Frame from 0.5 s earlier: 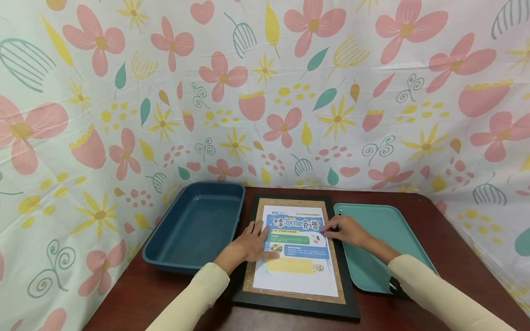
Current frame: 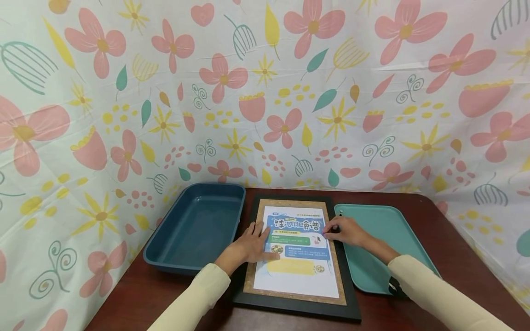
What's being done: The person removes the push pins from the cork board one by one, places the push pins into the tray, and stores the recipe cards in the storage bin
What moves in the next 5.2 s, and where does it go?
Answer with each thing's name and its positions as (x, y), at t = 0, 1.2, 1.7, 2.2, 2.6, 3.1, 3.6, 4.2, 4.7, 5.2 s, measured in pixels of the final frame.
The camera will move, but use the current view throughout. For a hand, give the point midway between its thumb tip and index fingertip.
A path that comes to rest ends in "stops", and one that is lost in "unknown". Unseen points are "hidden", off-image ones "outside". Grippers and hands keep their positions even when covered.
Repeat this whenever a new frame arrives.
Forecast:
small push pin: (325, 234) (325, 234) (326, 234) (325, 231) (327, 226) (336, 221) (342, 219) stops
right hand: (332, 235) (333, 236) (334, 238) (334, 234) (337, 227) (345, 223) (351, 222) stops

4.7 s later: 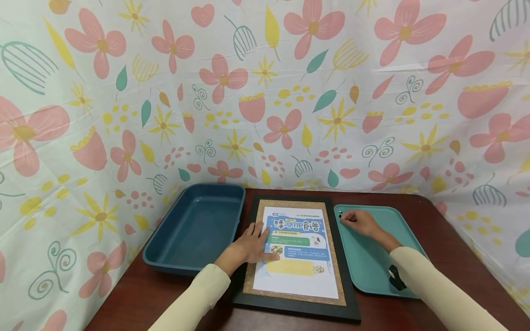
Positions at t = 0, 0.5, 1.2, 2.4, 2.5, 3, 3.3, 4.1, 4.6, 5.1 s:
blue and white recipe card: (296, 248) (296, 248) (296, 248) (296, 248) (296, 248) (296, 248) (296, 247) (295, 242) (284, 234) (245, 215)
right hand: (351, 221) (350, 220) (339, 221) (334, 232) (334, 232) (335, 231) (334, 232) (334, 230) (335, 228) (341, 225)

